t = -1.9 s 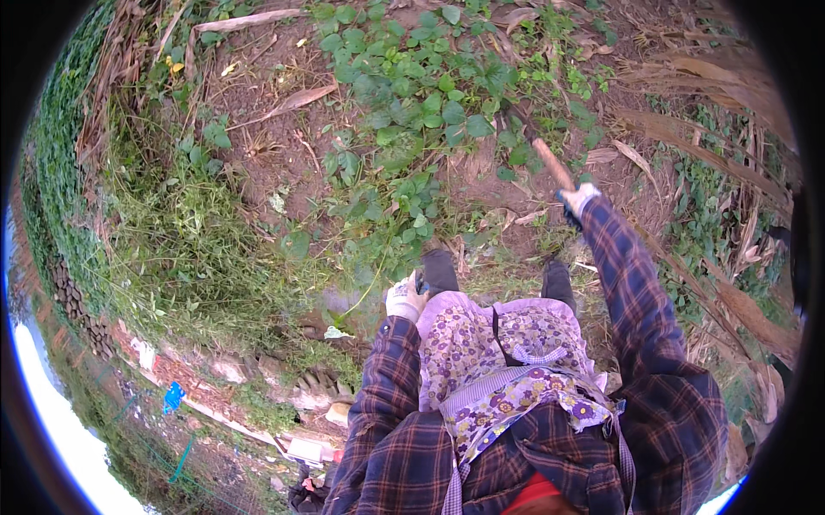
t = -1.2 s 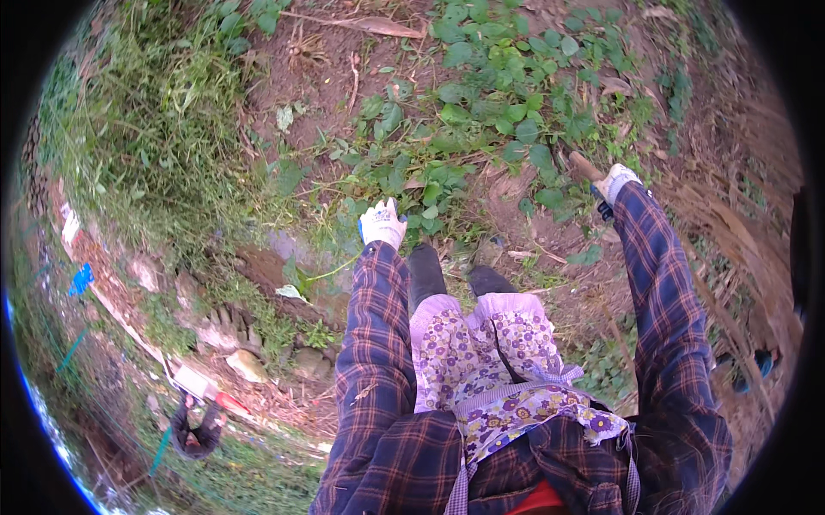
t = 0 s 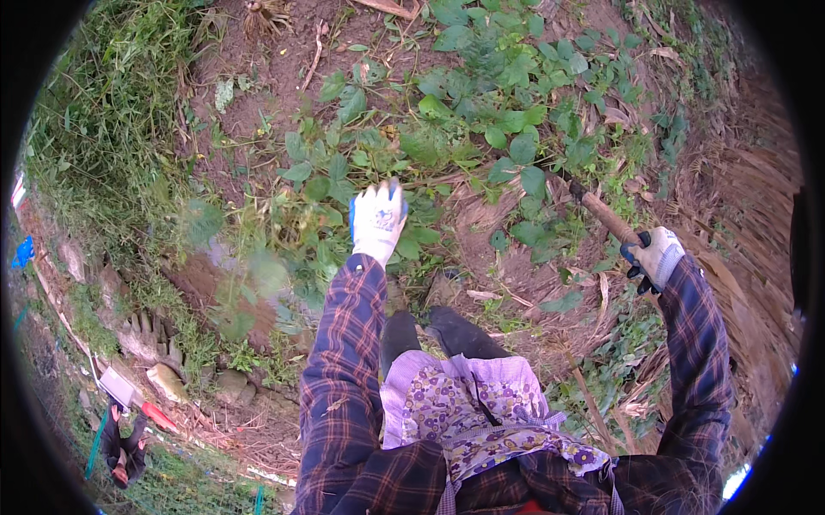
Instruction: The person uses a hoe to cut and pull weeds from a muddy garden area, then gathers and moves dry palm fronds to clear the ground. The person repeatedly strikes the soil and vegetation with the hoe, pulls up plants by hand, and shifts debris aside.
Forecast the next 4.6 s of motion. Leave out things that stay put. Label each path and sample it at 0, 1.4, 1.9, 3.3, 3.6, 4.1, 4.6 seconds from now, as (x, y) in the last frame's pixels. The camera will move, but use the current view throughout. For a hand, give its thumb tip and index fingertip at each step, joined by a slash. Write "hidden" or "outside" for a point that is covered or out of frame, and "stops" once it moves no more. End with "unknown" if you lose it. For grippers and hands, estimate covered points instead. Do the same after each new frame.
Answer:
wooden-handled sickle: (590, 202) (575, 203) (587, 212) (606, 297) (592, 274) (611, 270) (617, 268)
bunch of long leafy weeds: (338, 206) (295, 375) hidden hidden hidden hidden hidden
small clump of broadleaf weeds: (586, 154) (586, 154) (586, 154) (586, 154) (586, 154) (554, 240) hidden
left hand: (402, 205)/(394, 180) (381, 404)/(368, 378) unknown
right hand: (628, 250)/(641, 253) (594, 236)/(610, 233) (597, 224)/(606, 224) (581, 334)/(574, 335) (562, 298)/(559, 301) (603, 284)/(593, 281) (610, 281)/(600, 277)

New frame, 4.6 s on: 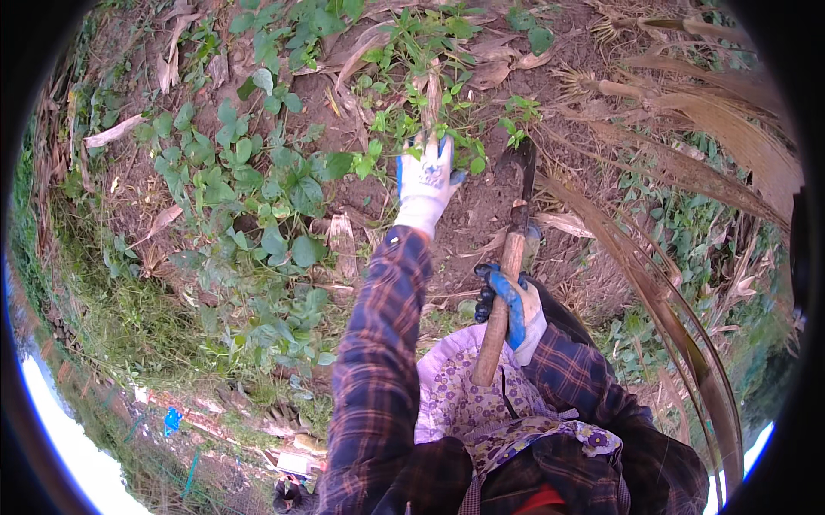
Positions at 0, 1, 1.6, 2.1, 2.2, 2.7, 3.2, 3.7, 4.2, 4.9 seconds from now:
wooden-handled sickle: (516, 238) (515, 238) (513, 237) (513, 240) (512, 241) (512, 252) (511, 258) (509, 254) stops
bunch of light green grassy weeds: (425, 116) (411, 107) (405, 89) (406, 89) (405, 88) (396, 154) (482, 103) (461, 152) (455, 117) (400, 199)
left hand: (460, 173)/(445, 134) (438, 332)/(436, 307) (404, 119)/(403, 100) (414, 126)/(400, 94) (414, 121)/(395, 87) (405, 198)/(395, 196) (511, 142)/(496, 119) (466, 201)/(462, 196) (476, 165)/(474, 136) (404, 258)/(389, 251)
right hand: (498, 276)/(487, 272) (498, 274)/(485, 272) (495, 278)/(482, 276) (497, 279)/(483, 277) (497, 281)/(484, 279) (495, 292)/(483, 290) (496, 299)/(484, 297) (496, 291)/(480, 289) (487, 299)/(475, 298) (493, 292)/(475, 287)

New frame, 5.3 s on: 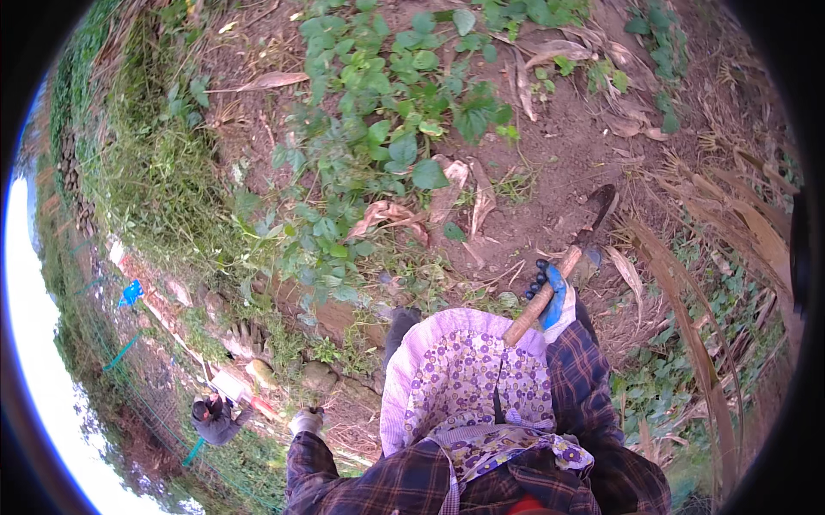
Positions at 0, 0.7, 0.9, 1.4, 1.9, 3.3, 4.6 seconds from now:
wooden-handled sickle: (572, 252) (481, 314) (474, 332) (508, 362) (604, 356) (444, 438) (527, 411)
bunch of light green grassy weeds: (328, 211) (97, 287) hidden hidden hidden hidden hidden
left hand: (322, 409)/(312, 412) (105, 322)/(91, 323) (197, 293)/(187, 276) (278, 335)/(273, 312) (331, 402)/(318, 375) unknown
right hand: (550, 269)/(541, 265) (468, 348)/(466, 342) (461, 358)/(454, 363) (480, 388)/(490, 374) (587, 388)/(575, 399) (420, 436)/(409, 432) (511, 417)/(504, 411)

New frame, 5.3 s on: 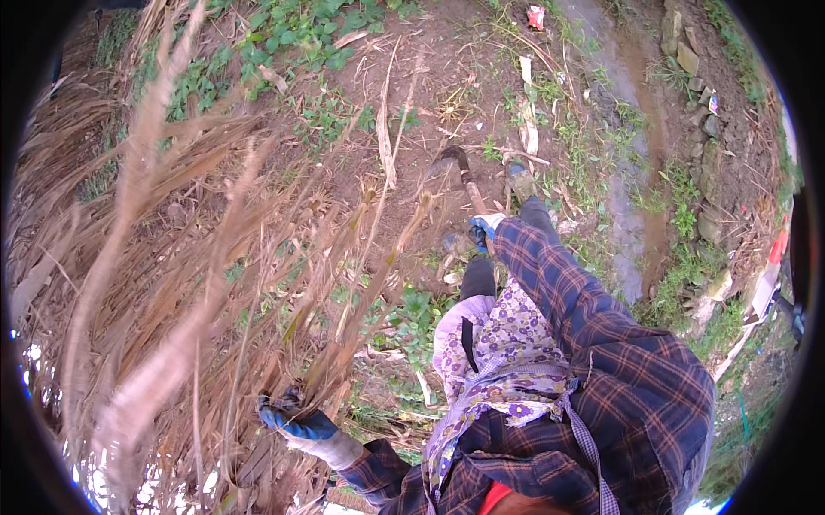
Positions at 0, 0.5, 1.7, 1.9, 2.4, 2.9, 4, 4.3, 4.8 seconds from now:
wooden-handled sickle: (472, 188) (427, 182) (486, 169) (519, 155) (587, 189) hidden (442, 198) (249, 140) (418, 278)
bunch of dry corn stalks: (294, 397) (222, 342) (253, 336) (220, 264) (518, 26) (503, 137) (428, 127) stops
dry leafy corn stalk: hidden hidden hidden hidden hidden (151, 361) (217, 336) (220, 337) (348, 424)
left hand: (285, 409)/(258, 399) (205, 358)/(200, 327) (235, 338)/(238, 330) (205, 253)/(192, 236) (626, 29)/(608, 15) (524, 163)/(523, 147) (226, 319)/(228, 322) (229, 338)/(229, 338) (359, 415)/(360, 418)
right hand: (468, 228)/(469, 235) (455, 220)/(465, 218) (485, 214)/(488, 223) (514, 202)/(518, 213) (573, 229)/(576, 244) (597, 263)/(596, 270) (481, 232)/(494, 230) (285, 191)/(294, 183) (448, 288)/(460, 275)

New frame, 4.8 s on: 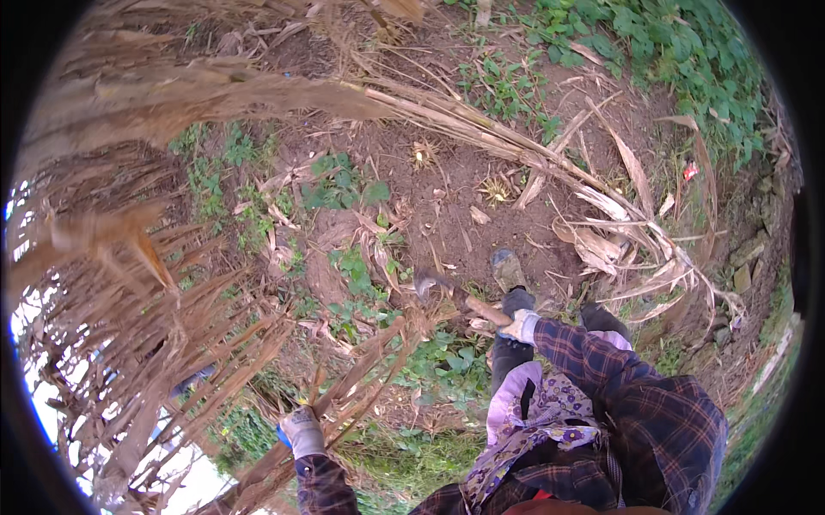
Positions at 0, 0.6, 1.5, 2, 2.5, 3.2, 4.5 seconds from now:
wooden-handled sickle: (469, 301) (503, 212) hidden hidden (583, 324) (568, 205) (385, 161)
dry leafy corn stalk: (303, 431) (198, 423) hidden (681, 351) (596, 232) (506, 165) (506, 165)
handful of narrow-leaved weeds: (500, 88) (500, 88) (500, 88) (500, 88) (500, 88) (500, 88) (523, 108)
left hand: (307, 414)/(305, 416) (215, 356)/(212, 349) unknown
right hand: (498, 336)/(512, 330) (510, 306)/(517, 303) (526, 268)/(524, 271) (511, 274)/(504, 278) (552, 352)/(549, 360) (549, 294)/(546, 300) (489, 114)/(492, 116)

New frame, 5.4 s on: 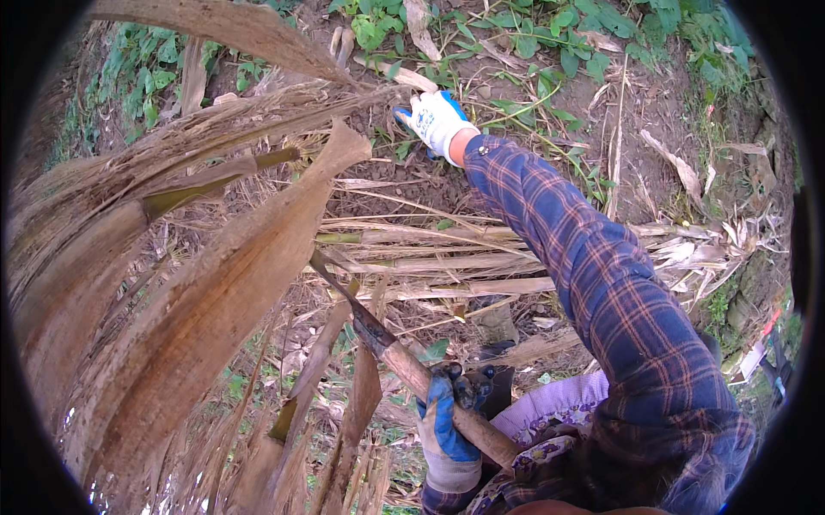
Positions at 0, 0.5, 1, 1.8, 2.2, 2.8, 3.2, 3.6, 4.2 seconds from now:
wooden-handled sickle: (391, 351) (417, 336) (412, 329) (454, 302) (455, 305) (452, 298) (474, 307) (610, 367) hidden
handful of narrow-leaved weeds: (483, 116) (519, 201) (522, 72) (552, 176) (534, 127) (596, 264) (613, 254) (643, 260) (643, 260)
left hand: (446, 398)/(437, 377) (468, 374)/(467, 354) (470, 379)/(461, 351) (498, 328)/(503, 312) (506, 335)/(504, 316) (498, 320)/(495, 305) (518, 326)/(512, 318) (627, 402)/(616, 391) unknown
right hand: (427, 131)/(405, 114) (544, 192)/(542, 189) (506, 72)/(496, 50) (564, 195)/(566, 178) (518, 127)/(533, 118) (561, 313)/(569, 294) (573, 334)/(579, 284) (608, 477)/(597, 450) unknown

